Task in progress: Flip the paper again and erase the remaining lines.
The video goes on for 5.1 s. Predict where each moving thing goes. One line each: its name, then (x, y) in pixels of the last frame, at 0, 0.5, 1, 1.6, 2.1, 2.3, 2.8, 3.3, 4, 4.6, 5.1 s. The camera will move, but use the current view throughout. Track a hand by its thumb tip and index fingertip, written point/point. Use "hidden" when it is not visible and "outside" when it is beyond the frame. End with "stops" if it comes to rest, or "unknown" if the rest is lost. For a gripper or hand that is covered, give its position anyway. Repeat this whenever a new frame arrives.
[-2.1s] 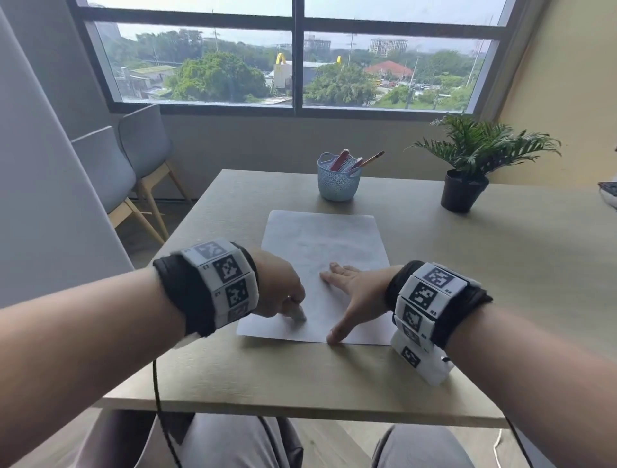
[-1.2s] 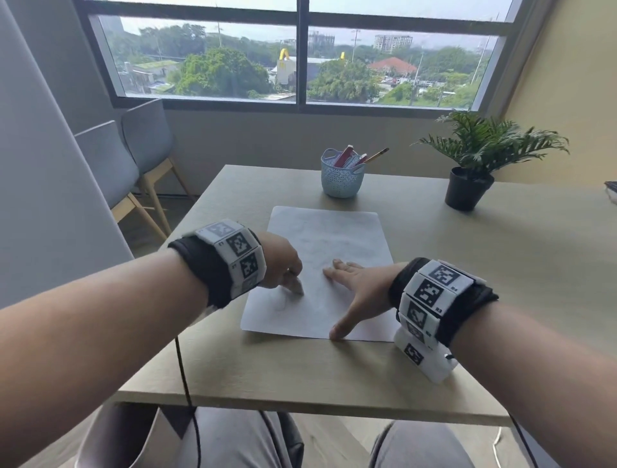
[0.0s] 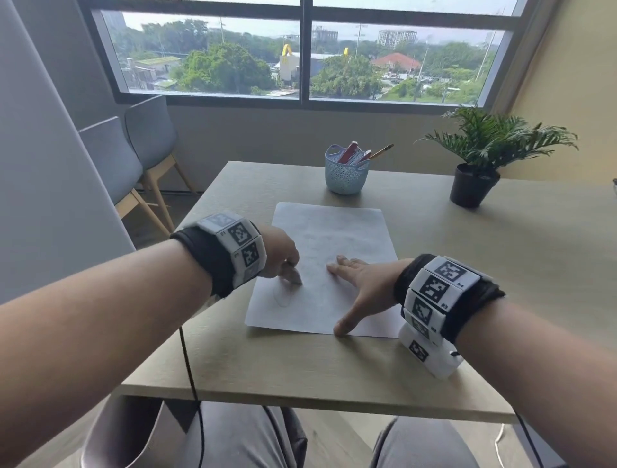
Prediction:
small grey eraser: (294, 278) (291, 280) (288, 285) (291, 288) (320, 274) (325, 274) (331, 286) (332, 280) (332, 291) (327, 296) (324, 295)
left hand: (301, 274)/(283, 268) (296, 276)/(278, 271) (294, 278)/(273, 275) (300, 289)/(283, 283) (312, 283)/(309, 265) (297, 306)/(310, 260) (314, 306)/(318, 249) (318, 304)/(317, 248) (315, 306)/(317, 250) stops
right hand: (334, 332)/(328, 260) (335, 332)/(328, 260) (338, 332)/(327, 261) (341, 326)/(335, 264) (318, 282)/(331, 288) (324, 283)/(326, 271) (324, 282)/(326, 276) (323, 281)/(329, 274) (325, 290)/(330, 284) (322, 290)/(326, 291) (317, 295)/(323, 290)

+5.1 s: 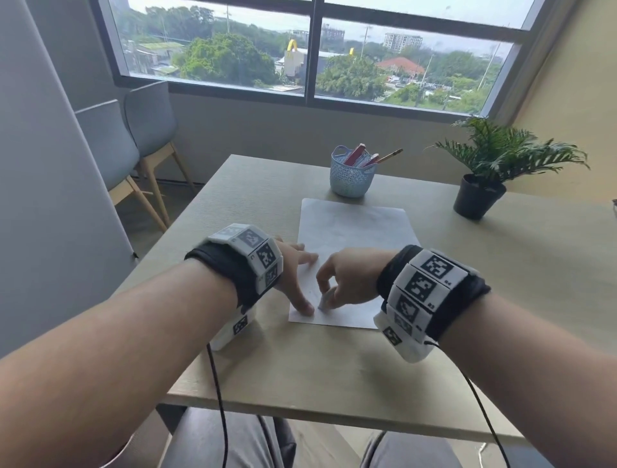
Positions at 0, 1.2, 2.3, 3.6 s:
small grey eraser: (326, 301) (319, 286) (321, 281) (399, 223)
white sheet of paper: (353, 259) (353, 259) (353, 259) (352, 202)
left hand: (314, 313)/(317, 251) (315, 311)/(313, 248) (315, 312)/(314, 248) (311, 153)/(327, 155)
right hand: (319, 301)/(325, 295) (312, 288)/(319, 280) (314, 281)/(323, 276) (389, 219)/(400, 230)

